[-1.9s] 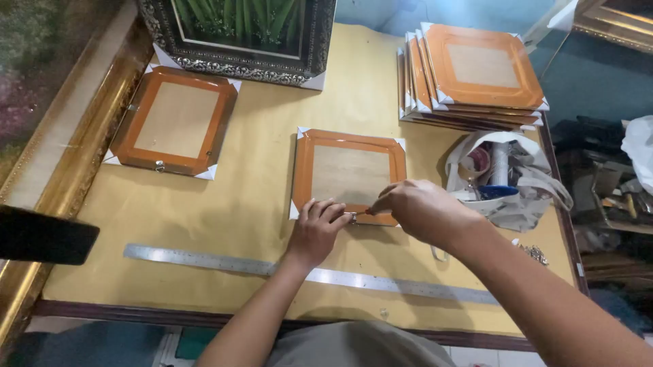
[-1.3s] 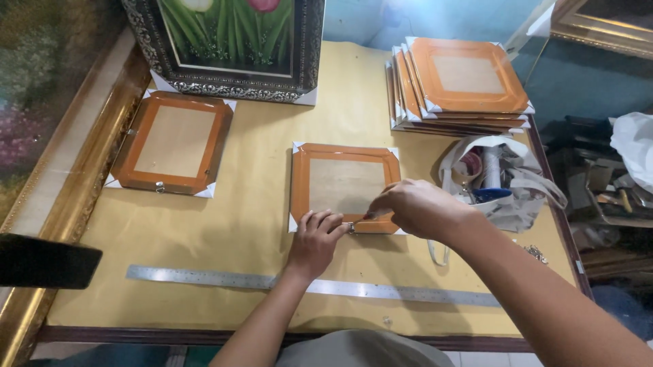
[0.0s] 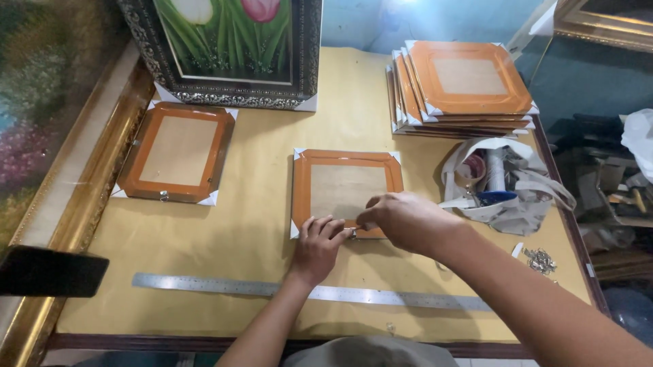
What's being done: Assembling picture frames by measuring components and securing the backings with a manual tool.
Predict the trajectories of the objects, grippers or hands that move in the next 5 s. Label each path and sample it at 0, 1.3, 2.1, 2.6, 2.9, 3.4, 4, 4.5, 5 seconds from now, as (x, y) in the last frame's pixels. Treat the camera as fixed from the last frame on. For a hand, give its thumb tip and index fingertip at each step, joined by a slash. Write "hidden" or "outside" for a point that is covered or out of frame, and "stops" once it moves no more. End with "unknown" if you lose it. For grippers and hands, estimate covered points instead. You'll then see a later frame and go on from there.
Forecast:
right hand: (386, 227)/(370, 228) (392, 220)/(371, 226) (379, 220)/(374, 226) (386, 220)/(372, 224) (369, 203)/(392, 212) (379, 214)/(386, 219) (393, 214)/(390, 218) (384, 225)/(370, 230) (402, 217)/(372, 215)

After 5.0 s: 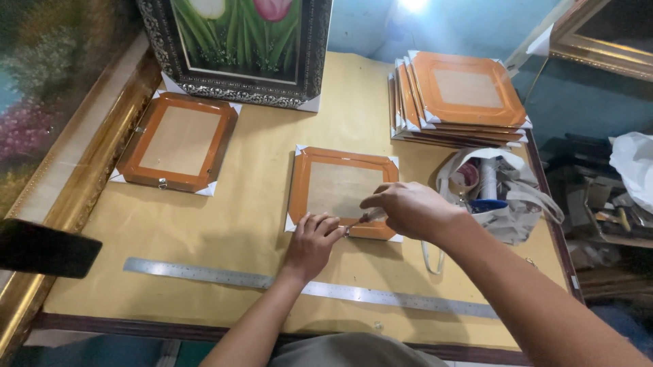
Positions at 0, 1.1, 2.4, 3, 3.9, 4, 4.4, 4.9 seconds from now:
screwdriver with clear and red handle: (372, 215) (372, 219) (369, 218) (383, 205) (417, 211) (421, 219) stops
left hand: (334, 234)/(342, 230) (336, 234)/(341, 229) (333, 236)/(343, 233) (334, 237)/(342, 234) (338, 248)/(346, 231) (346, 246)/(347, 228) (320, 244)/(309, 210) (322, 248)/(312, 211)
right hand: (396, 215)/(366, 212) (371, 222)/(374, 208) (362, 209)/(389, 213) (392, 181)/(406, 208) (407, 221)/(413, 206) (387, 216)/(392, 197) (367, 215)/(369, 195) (367, 215)/(369, 197)

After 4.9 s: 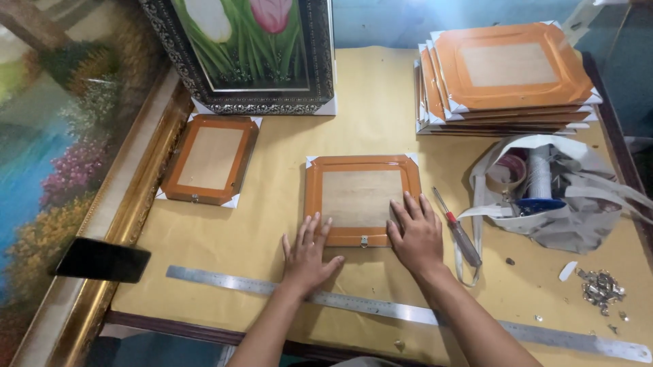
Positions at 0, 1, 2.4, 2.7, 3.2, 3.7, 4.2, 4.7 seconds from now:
orange picture frame with white corners: (362, 200) (366, 199) (213, 181) (205, 174) (200, 158) (187, 153) (191, 154) (206, 158)
left hand: (342, 260)/(332, 221) (336, 287)/(325, 251) (189, 238)/(204, 234) (164, 220)/(175, 222) (154, 199)/(151, 195) (166, 201)/(154, 192) (187, 219)/(179, 202) (154, 209)/(171, 206)
right hand: (390, 224)/(392, 204) (391, 223)/(405, 198) (251, 216)/(251, 216) (256, 209)/(261, 199) (232, 202)/(241, 192) (219, 190)/(214, 197) (219, 193)/(231, 191) (246, 196)/(242, 201)

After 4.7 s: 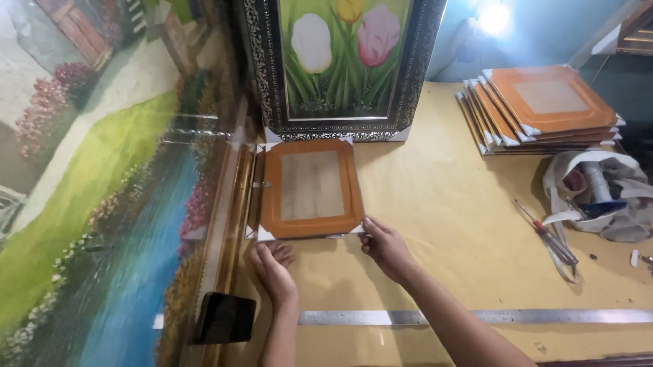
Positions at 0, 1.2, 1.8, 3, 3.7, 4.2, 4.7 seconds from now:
orange picture frame with white corners: (311, 187) (462, 223) (469, 214) stops
screwdriver with clear and red handle: (544, 231) (544, 231) (544, 231) (544, 231) (544, 231) (532, 215) (533, 220)
long steel ruler: (490, 316) (490, 316) (487, 318) (612, 262) (612, 263) (615, 263) (608, 260)
left hand: (260, 247)/(269, 242) (418, 272)/(411, 257) (476, 328)/(472, 306) (447, 259)/(417, 252) (464, 261)/(427, 263) (464, 261)/(429, 263) (456, 260)/(428, 262)
right hand: (365, 221)/(360, 226) (516, 265)/(514, 251) (501, 329)/(490, 308) (613, 245)/(636, 270) (559, 235)/(557, 240) (531, 226)/(520, 217) (520, 224)/(526, 193)

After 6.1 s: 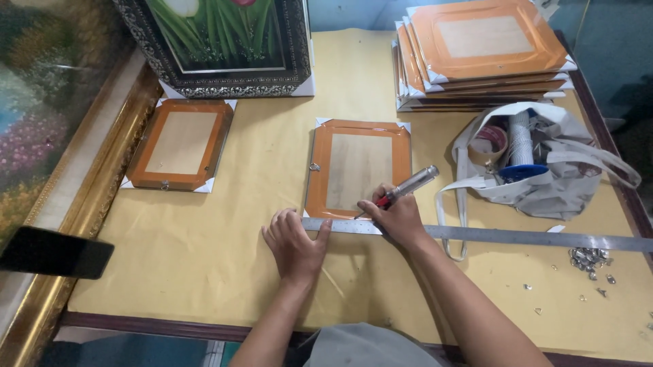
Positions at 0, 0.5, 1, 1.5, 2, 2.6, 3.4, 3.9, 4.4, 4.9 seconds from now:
screwdriver with clear and red handle: (396, 195) (397, 196) (398, 196) (397, 197) (396, 197) (420, 192) (428, 232) (329, 264) (275, 277) (251, 269)
long steel ruler: (510, 236) (509, 236) (510, 236) (511, 237) (511, 237) (514, 236) (503, 240) (435, 295) (408, 300) (390, 297)
left hand: (328, 220)/(302, 221) (329, 220)/(302, 222) (328, 219)/(302, 222) (328, 219)/(302, 222) (327, 220)/(302, 222) (328, 222)/(303, 222) (296, 225)/(280, 234) (214, 235)/(203, 242) (197, 259)/(196, 245) (220, 275)/(232, 271)
right hand: (362, 203)/(375, 205) (365, 203)/(378, 206) (367, 203)/(379, 208) (364, 204)/(376, 210) (364, 205)/(377, 210) (382, 184)/(387, 194) (425, 220)/(434, 223) (341, 259)/(346, 256) (281, 270)/(293, 274) (270, 269)/(269, 261)

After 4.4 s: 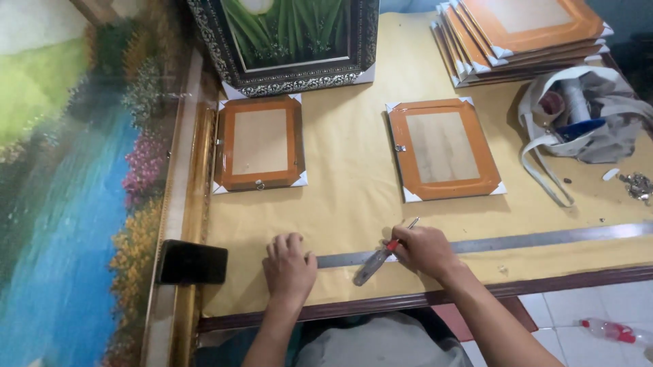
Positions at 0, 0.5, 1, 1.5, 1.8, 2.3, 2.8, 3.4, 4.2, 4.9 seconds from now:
screwdriver with clear and red handle: (386, 252) (367, 249) (374, 235) (457, 220) (518, 214) (649, 212) (628, 197) (613, 193) outside (638, 186)
long steel ruler: (490, 244) (470, 246) stops
small metal hanger: hidden hidden hidden hidden hidden hidden hidden hidden (581, 194) (549, 180)
left hand: (309, 255)/(302, 243) (342, 261)/(349, 256) (358, 254)/(358, 243) (433, 242)/(432, 234) (503, 238)/(494, 238) (572, 240)/(567, 229) (573, 227)/(573, 221) (584, 204)/(579, 193) (583, 196)/(575, 192) (549, 180)/(546, 181)
right hand: (389, 244)/(400, 245) (379, 246)/(377, 239) (390, 229)/(379, 217) (478, 215)/(496, 212) (527, 210)/(531, 201) (630, 205)/(623, 205) (606, 202)/(628, 204) (598, 197)/(606, 193) (650, 189)/(649, 200) (619, 177)/(606, 186)

